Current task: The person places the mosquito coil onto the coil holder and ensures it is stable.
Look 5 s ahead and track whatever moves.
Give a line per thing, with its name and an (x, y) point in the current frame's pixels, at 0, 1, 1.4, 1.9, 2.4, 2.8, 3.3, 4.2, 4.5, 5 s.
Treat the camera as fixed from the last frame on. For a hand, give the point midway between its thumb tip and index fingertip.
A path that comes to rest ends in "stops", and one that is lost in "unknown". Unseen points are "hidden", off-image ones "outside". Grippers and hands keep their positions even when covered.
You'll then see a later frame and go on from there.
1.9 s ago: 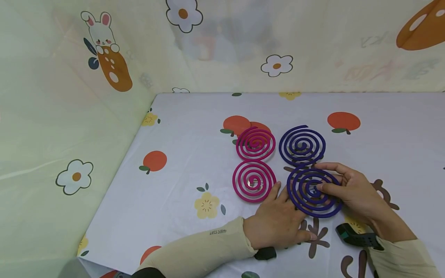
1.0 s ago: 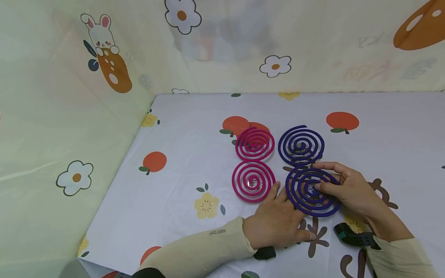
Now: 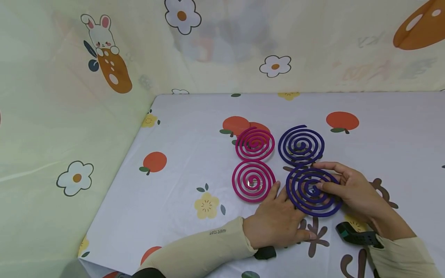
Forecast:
right hand: (319, 174) (317, 175) (318, 175) (318, 175) (318, 174) (318, 173) (319, 173) (326, 173) (334, 169) (354, 141)

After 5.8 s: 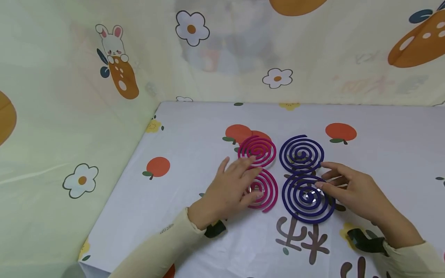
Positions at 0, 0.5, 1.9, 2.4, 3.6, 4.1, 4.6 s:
left hand: (267, 179) (295, 227) (314, 236) unknown
right hand: (323, 172) (320, 178) (314, 181) stops

